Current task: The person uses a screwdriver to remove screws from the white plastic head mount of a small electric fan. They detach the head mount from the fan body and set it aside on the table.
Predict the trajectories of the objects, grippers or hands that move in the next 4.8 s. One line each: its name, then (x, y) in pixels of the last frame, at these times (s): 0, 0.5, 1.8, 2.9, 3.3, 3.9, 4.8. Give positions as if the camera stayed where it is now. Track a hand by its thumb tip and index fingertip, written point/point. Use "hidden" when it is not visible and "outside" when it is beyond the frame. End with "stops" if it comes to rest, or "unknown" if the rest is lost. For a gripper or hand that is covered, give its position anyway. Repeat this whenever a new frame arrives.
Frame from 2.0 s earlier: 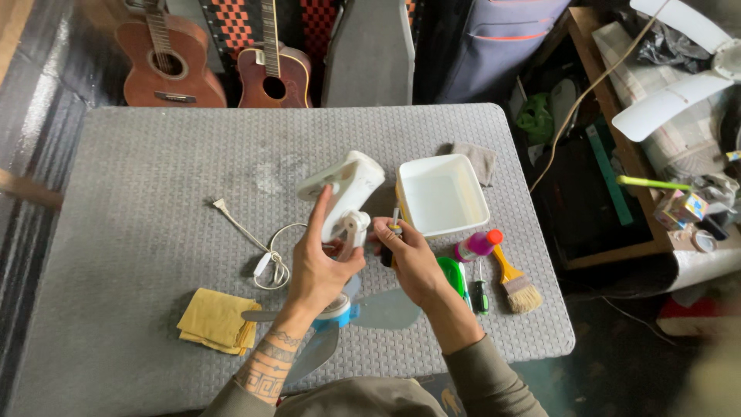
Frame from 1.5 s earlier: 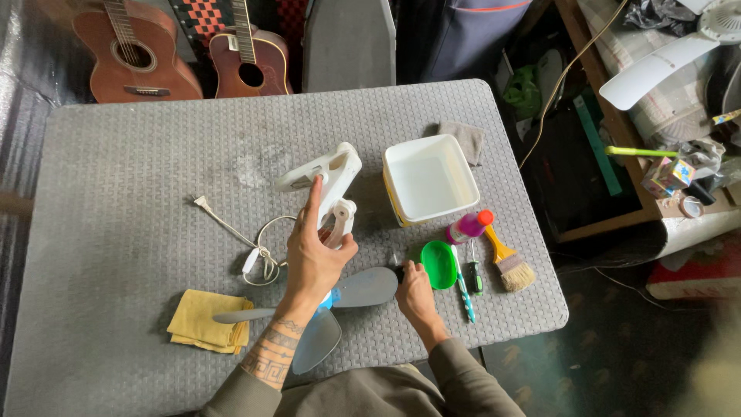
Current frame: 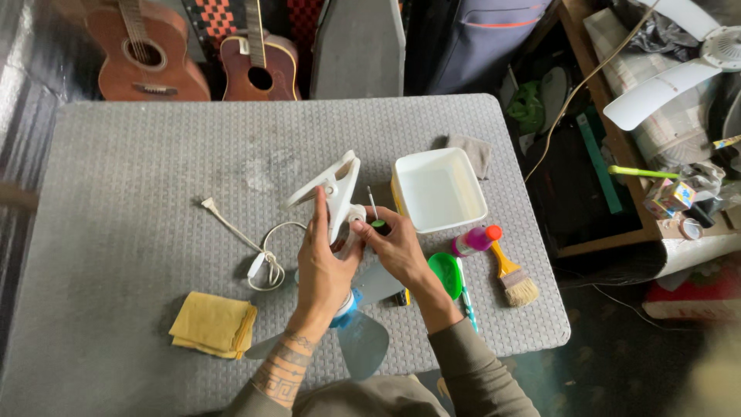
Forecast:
small white clip fan with blue blades: (343, 253) (338, 258) (335, 249) (335, 250) (336, 254) (332, 257) (339, 274)
black and green screwdriver: (377, 221) (375, 228) (367, 247) (363, 247) (366, 248) (371, 267) (379, 248)
left hand: (362, 236)/(317, 188) (340, 243)/(334, 217) (333, 235)/(330, 211) (335, 243)/(335, 218) (339, 249)/(339, 224) (313, 241)/(336, 207) (352, 236)/(358, 228)
right hand: (354, 224)/(353, 214) (353, 229)/(353, 217) (357, 248)/(359, 227) (355, 251)/(354, 225) (355, 250)/(352, 235) (355, 278)/(361, 271) (357, 246)/(367, 236)

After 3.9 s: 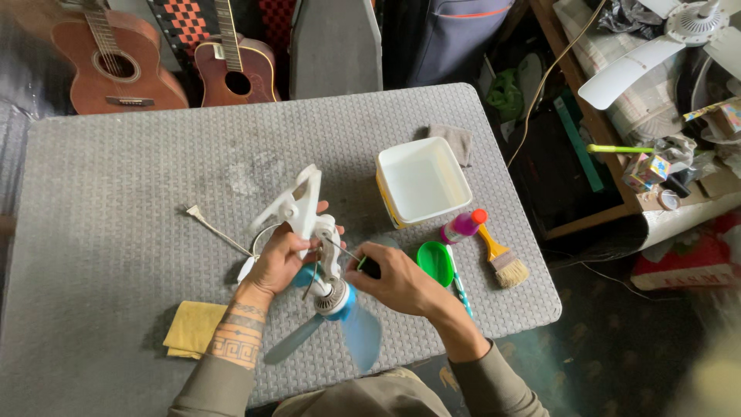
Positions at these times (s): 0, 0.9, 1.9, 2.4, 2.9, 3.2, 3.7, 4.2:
small white clip fan with blue blades: (324, 257) (333, 274) (345, 256) (332, 259) (330, 249) stops
black and green screwdriver: (364, 264) (370, 244) (376, 235) (368, 232) (392, 214) (390, 208) (403, 203) (406, 205)
left hand: (304, 243)/(324, 207) (343, 235)/(348, 227) (358, 250)/(346, 228) (342, 246)/(328, 222) (326, 230)/(312, 198) (327, 230)/(321, 202) (329, 222)/(326, 199) (339, 224)/(315, 190)
right hand: (348, 277)/(354, 269) (349, 245)/(358, 233) (351, 238)/(359, 231) (347, 236)/(349, 225) (367, 210)/(388, 197) (351, 207)/(360, 199) (361, 202)/(377, 196) (365, 198)/(378, 197)

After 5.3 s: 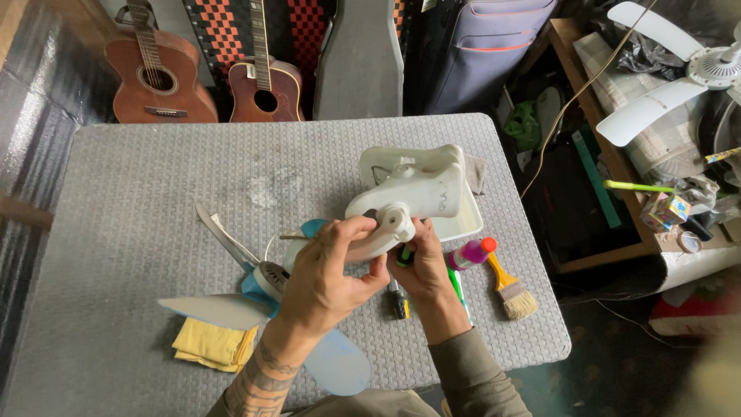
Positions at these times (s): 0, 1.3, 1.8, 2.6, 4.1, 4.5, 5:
small white clip fan with blue blades: (330, 257) (342, 262) (345, 263) (341, 265) (322, 264) stops
black and green screwdriver: (405, 256) (449, 213) (457, 212) (444, 213) (389, 230) (393, 220) (394, 216)
left hand: (385, 256)/(369, 222) (368, 250)/(358, 201) (358, 237)/(357, 197) (348, 225)/(352, 197) (326, 220)/(323, 191) (326, 221)/(325, 190) (327, 218)/(322, 184)
right hand: (411, 217)/(415, 221) (409, 213)/(422, 199) (403, 208)/(424, 199) (392, 207)/(412, 212) (375, 239)/(382, 215) (382, 235)/(381, 200) (391, 224)/(404, 203)

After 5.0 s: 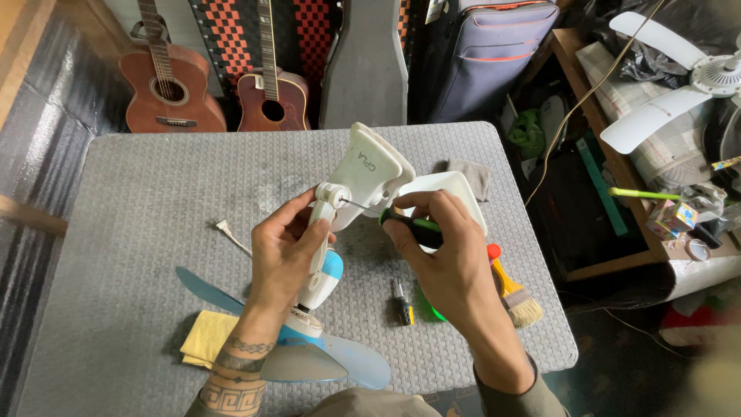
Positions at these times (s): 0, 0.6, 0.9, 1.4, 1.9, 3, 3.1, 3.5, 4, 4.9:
small white clip fan with blue blades: (318, 264) (319, 264) (319, 266) (318, 248) (304, 259) (314, 264) (313, 264) (308, 262) (306, 262) (302, 259)
black and green screwdriver: (393, 218) (389, 216) (392, 216) (408, 213) (416, 229) (435, 230) stops
left hand: (328, 221)/(324, 188) (324, 222)/(323, 191) (326, 224)/(324, 192) (339, 234)/(312, 201) (378, 260)/(379, 241) (394, 281)/(396, 266) (394, 280)/(396, 266) (392, 280)/(391, 264) (388, 276)/(388, 255) (382, 272)/(380, 247)
right hand: (389, 225)/(402, 205) (406, 214)/(421, 184) (402, 216)/(425, 180) (444, 212)/(434, 190) (421, 209)/(398, 212) (446, 212)/(425, 206) (456, 219)/(432, 208) (467, 213)/(428, 206) (455, 213)/(425, 206) (455, 207)/(414, 207)

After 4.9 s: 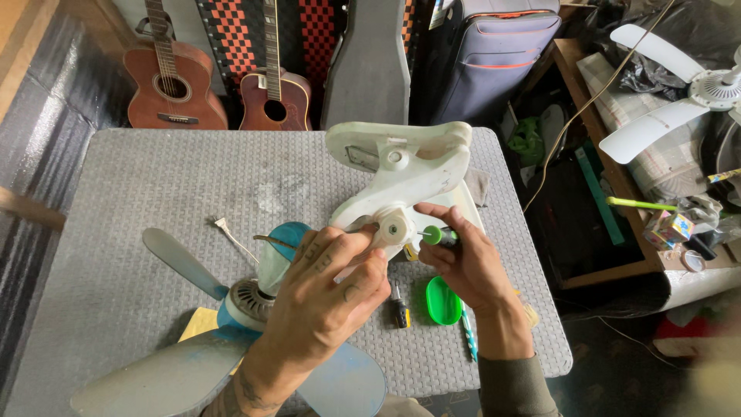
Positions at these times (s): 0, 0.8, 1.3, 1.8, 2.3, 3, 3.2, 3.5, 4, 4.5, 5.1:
small white clip fan with blue blades: (303, 259) (317, 262) (318, 266) (315, 260) (317, 263) (324, 256) (320, 250) (327, 256) (332, 275) (345, 291) (345, 294)
black and green screwdriver: (435, 235) (430, 231) (405, 241) (405, 242) (435, 188) (454, 194) (461, 189) (470, 198) (491, 209) (521, 231) (512, 233)
left hand: (384, 274)/(383, 249) (375, 258)/(359, 243) (329, 233)/(318, 220) (317, 222)/(320, 191) (333, 234)/(337, 201) (347, 245)/(348, 201) (346, 236)/(321, 171) (354, 251)/(340, 224) (373, 272)/(360, 241) (390, 292)/(383, 260) (410, 314)/(413, 279)
right hand: (458, 210)/(417, 209) (454, 228)/(428, 220) (423, 251)/(408, 243) (397, 256)/(381, 236) (375, 205)/(405, 188) (396, 201)/(413, 197) (400, 202)/(420, 192) (407, 212)/(425, 199) (430, 230)/(448, 204) (451, 243)/(472, 221) (462, 254)/(465, 217)

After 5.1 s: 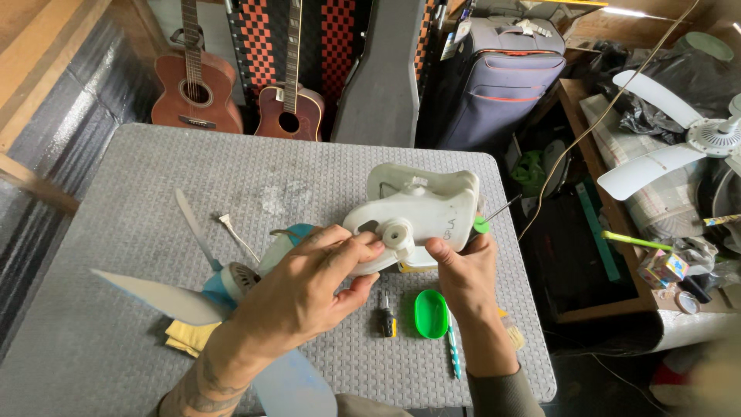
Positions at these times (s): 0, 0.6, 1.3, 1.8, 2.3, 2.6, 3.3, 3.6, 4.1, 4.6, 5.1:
small white clip fan with blue blades: (318, 264) (312, 269) (313, 271) (305, 263) (286, 248) (236, 215) (247, 222) (262, 222) (270, 234) (277, 241) (276, 239)
black and green screwdriver: (480, 226) (498, 237) (494, 228) (488, 229) (476, 217) (449, 219) (428, 223) (437, 225) (423, 211) (364, 294) (353, 317)
left hand: (373, 284)/(376, 247) (368, 295)/(368, 258) (350, 274)/(345, 243) (339, 260)/(339, 231) (337, 263)/(349, 207) (308, 245)/(317, 204) (302, 242)/(318, 202) (314, 249)/(329, 208) (292, 199)/(299, 178) (280, 200)/(295, 181) (275, 197)/(292, 177)
right hand: (432, 241)/(440, 211) (438, 252)/(459, 206) (424, 240)/(445, 224) (415, 233)/(437, 224) (414, 233)/(436, 204) (397, 212)/(409, 201) (384, 212)/(401, 215) (398, 214)/(409, 206) (410, 219)/(410, 211) (359, 296)/(369, 292) (375, 325)/(394, 297)

